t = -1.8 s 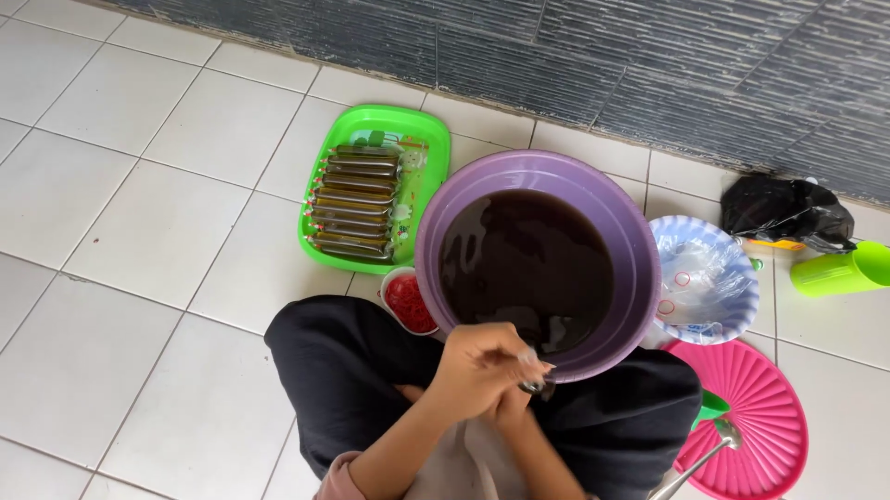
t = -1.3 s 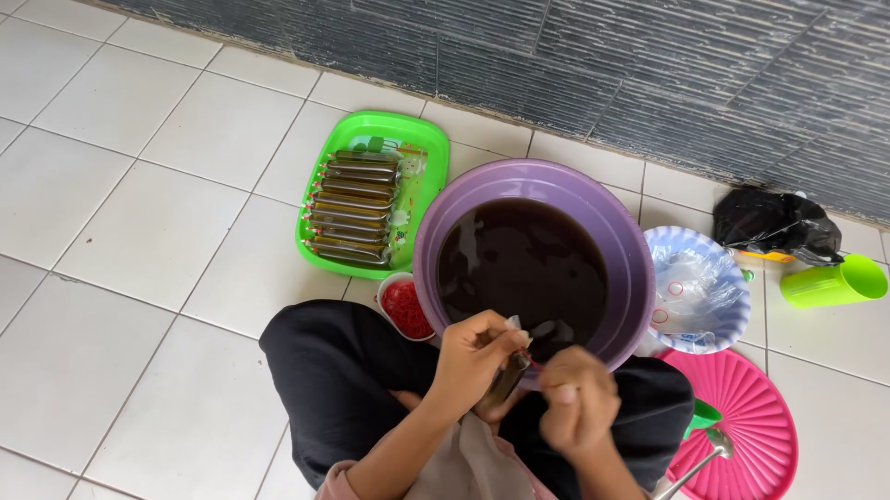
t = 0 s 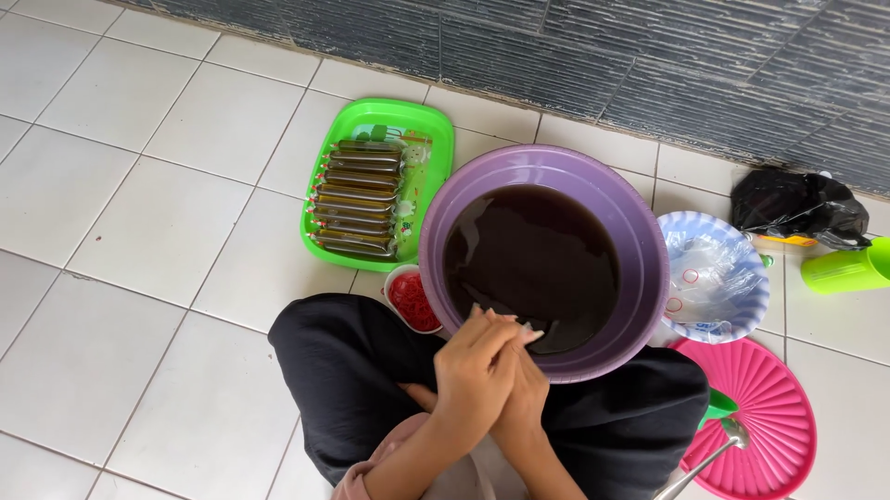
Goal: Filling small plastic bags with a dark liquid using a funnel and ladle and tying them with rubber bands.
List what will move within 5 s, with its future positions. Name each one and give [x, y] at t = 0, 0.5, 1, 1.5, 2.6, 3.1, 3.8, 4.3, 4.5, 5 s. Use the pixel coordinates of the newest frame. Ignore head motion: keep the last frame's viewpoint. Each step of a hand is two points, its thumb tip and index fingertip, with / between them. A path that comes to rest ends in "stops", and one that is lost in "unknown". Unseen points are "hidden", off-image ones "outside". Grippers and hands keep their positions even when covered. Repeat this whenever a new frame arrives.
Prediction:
plastic bag filled with dark liquid: [526, 331] [498, 329] [479, 329] [483, 329] [474, 320] [532, 336] [507, 337] [503, 302] [519, 331] [551, 347]
red rubber band: hidden hidden [475, 322] [491, 327] hidden hidden [506, 344] [532, 324] [529, 327] [534, 339]
left hand: [509, 327]/[529, 332] [505, 322]/[520, 314] [466, 296]/[470, 304] [466, 306]/[466, 311] [539, 353]/[519, 358] [525, 360]/[537, 336] [510, 323]/[507, 326] [513, 338]/[533, 350] [512, 342]/[533, 351] [508, 335]/[512, 323]
right hand: [482, 336]/[495, 318] [487, 346]/[483, 333] [502, 347]/[497, 372] [532, 335]/[506, 327] [524, 365]/[536, 364] [532, 367]/[533, 360] [516, 375]/[525, 375] [537, 320]/[554, 282] [531, 318]/[540, 289] [530, 333]/[563, 326]

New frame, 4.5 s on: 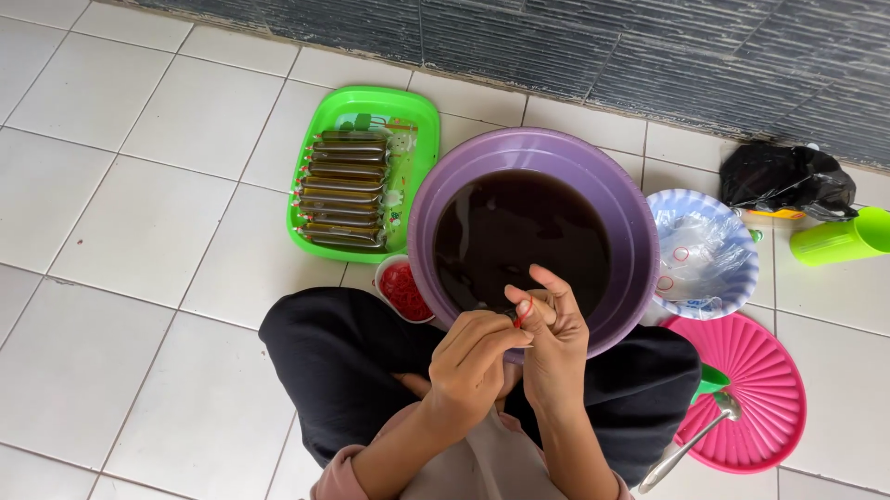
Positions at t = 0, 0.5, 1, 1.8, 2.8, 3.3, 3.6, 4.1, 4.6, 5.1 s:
plastic bag filled with dark liquid: [512, 314] [544, 328] [536, 326] hidden [536, 385] [557, 311] [515, 350] [511, 353] [507, 351] [504, 378]
red rubber band: [523, 310] [528, 322] [535, 315] hidden hidden hidden [527, 324] [521, 340] [515, 337] [514, 334]
left hand: [505, 325]/[526, 333] [501, 318]/[504, 306] [516, 319]/[512, 303] [524, 319]/[527, 308] [536, 346]/[547, 369] [542, 323]/[549, 328] [512, 319]/[518, 315] [511, 321]/[511, 315] [506, 320]/[510, 319] [510, 342]/[512, 330]
right hand: [524, 300]/[533, 271] [523, 315]/[556, 307] [532, 320]/[562, 316] [562, 350]/[535, 324] [583, 379]/[591, 328] [554, 329]/[569, 288] [527, 340]/[539, 299] [526, 349]/[527, 328] [521, 344]/[522, 339] [524, 329]/[527, 332]

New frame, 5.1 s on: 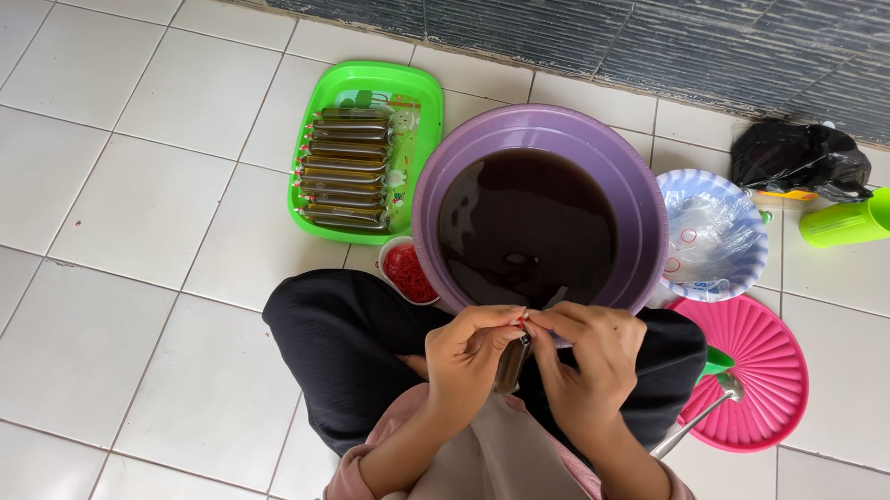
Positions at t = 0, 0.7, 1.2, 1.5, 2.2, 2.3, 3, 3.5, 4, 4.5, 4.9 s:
plastic bag filled with dark liquid: [510, 364] [534, 378] [530, 377] [531, 376] [533, 415] [532, 410] [530, 366] [515, 364] [529, 406] [510, 403] [526, 374]
red rubber band: [521, 319] [533, 326] [535, 334] [535, 337] [544, 369] [562, 365] [559, 345] [550, 354] [540, 365] [536, 372] [550, 356]
left hand: [517, 327]/[519, 316] [523, 334]/[535, 323] [539, 341]/[552, 323] [530, 326]/[531, 331] [545, 352]/[541, 364] [540, 347]/[537, 359] [540, 343]/[542, 351] [530, 344]/[512, 309] [539, 372]/[548, 341] [531, 353]/[529, 364] [530, 350]/[536, 360]
right hand: [532, 314]/[535, 318] [544, 318]/[549, 339] [553, 324]/[549, 336] [546, 327]/[546, 342] [559, 396]/[582, 384] [590, 385]/[591, 376] [562, 301]/[594, 340] [535, 347]/[520, 336] [544, 353]/[546, 352] [559, 379]/[560, 389] [587, 322]/[596, 354]

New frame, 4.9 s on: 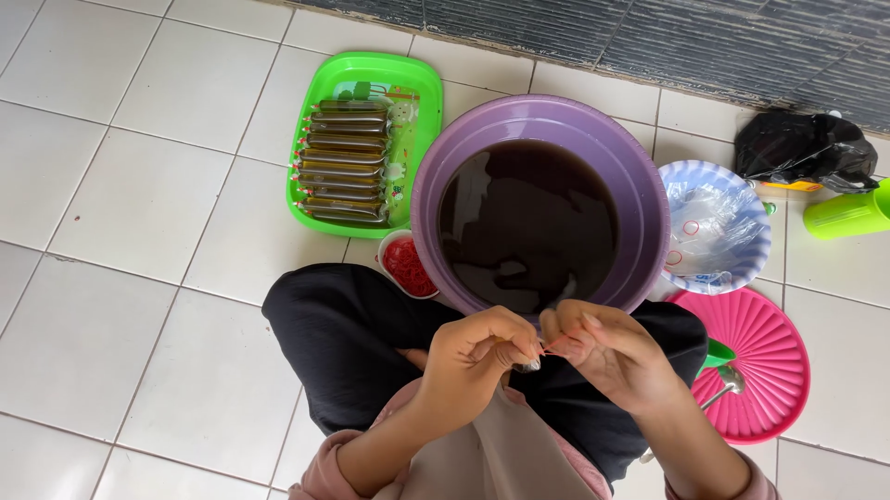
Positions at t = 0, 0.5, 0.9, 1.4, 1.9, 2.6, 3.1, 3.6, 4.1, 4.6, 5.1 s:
plastic bag filled with dark liquid: [520, 368] [507, 362] [505, 359] [479, 337] [391, 261] [351, 154] [347, 158] [342, 150] stops
red rubber band: [547, 349] [519, 337] [498, 328] [472, 317] [317, 237] hidden hidden hidden hidden hidden hidden
empty clear plastic bag: hidden hidden hidden hidden hidden hidden hidden hidden hidden [706, 261] [711, 318]
left hand: [526, 343]/[533, 353] [526, 337]/[497, 313] [526, 339]/[504, 322] [469, 300]/[465, 280] [327, 244]/[316, 225] [324, 161]/[313, 144] [342, 170]/[323, 151] [539, 248]/[542, 224] [679, 279]/[672, 257] [695, 262]/[684, 245] [715, 308]/[719, 311]
right hand: [585, 315]/[593, 346] [545, 338]/[514, 331] [542, 344]/[525, 343] [507, 303]/[476, 304] [428, 273]/[425, 250] [380, 169]/[374, 136] [378, 189]/[366, 152] [602, 285]/[594, 270] [705, 260]/[705, 250] [720, 255]/[726, 250] [729, 362]/[736, 346]

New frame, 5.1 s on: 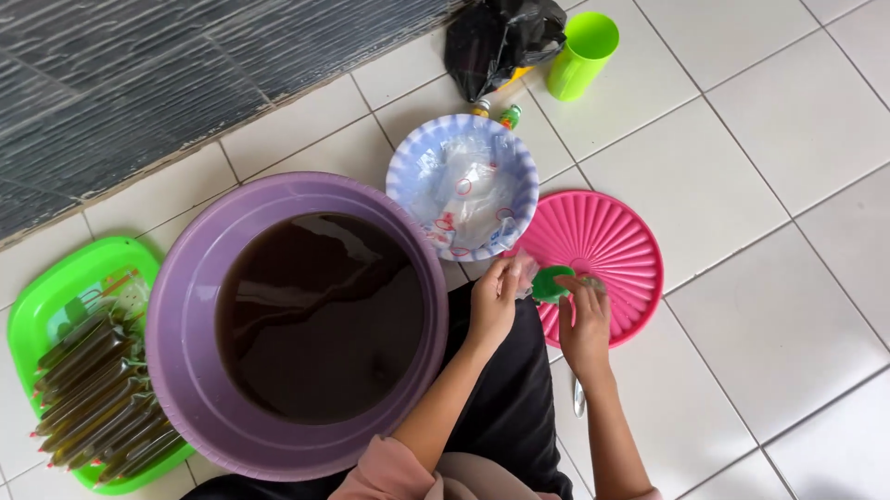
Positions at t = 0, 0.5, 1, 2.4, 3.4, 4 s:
empty clear plastic bag: [521, 274] [442, 324] outside outside outside outside
green funnel: [552, 283] [556, 276] [310, 486] [324, 443] [320, 453] [323, 454]
left hand: [517, 265]/[524, 260] [453, 332]/[448, 329] outside outside outside outside
right hand: [565, 296]/[558, 281] [563, 306]/[572, 310] outside/[371, 499] [367, 473]/[376, 435] [364, 474]/[374, 449] [371, 468]/[379, 450]

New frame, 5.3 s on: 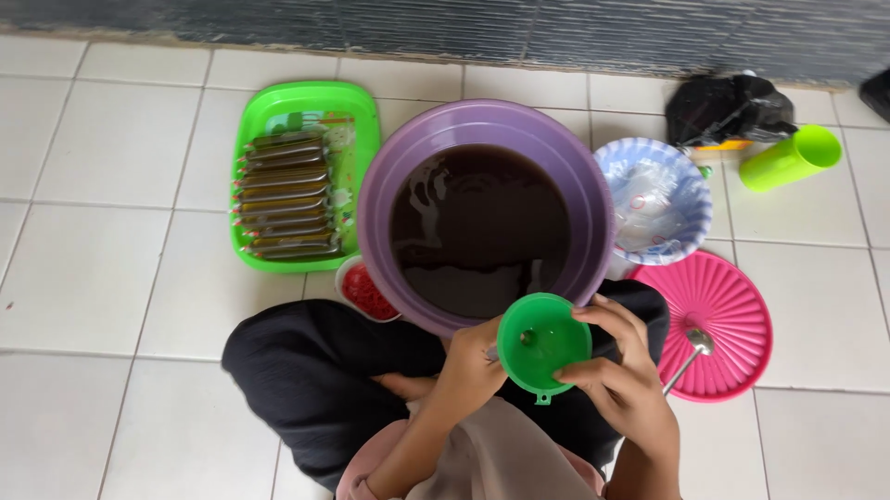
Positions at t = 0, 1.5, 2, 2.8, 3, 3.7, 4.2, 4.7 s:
empty clear plastic bag: [491, 354] [460, 332] [377, 327] [423, 307] [424, 309] [432, 309] [469, 319] [465, 297]
green funnel: [542, 344] [428, 278] [353, 278] [425, 266] [425, 266] [434, 270] [485, 279] [479, 229]
metal ladle: [681, 369] [571, 210] [483, 208] [573, 203] [531, 168] [528, 290] [556, 246] [532, 222]
left hand: [524, 346]/[527, 348] [433, 291]/[395, 253] [371, 301]/[325, 263] [427, 288]/[410, 246] [428, 289]/[411, 246] [436, 292]/[418, 240] [482, 302]/[473, 248] [480, 252]/[456, 188]
right hand: [571, 370]/[560, 379] [586, 243]/[588, 234] [492, 218]/[500, 213] [611, 211]/[608, 213] [571, 191]/[563, 184] [560, 286]/[556, 288] [607, 252]/[606, 254] [606, 261]/[599, 245]

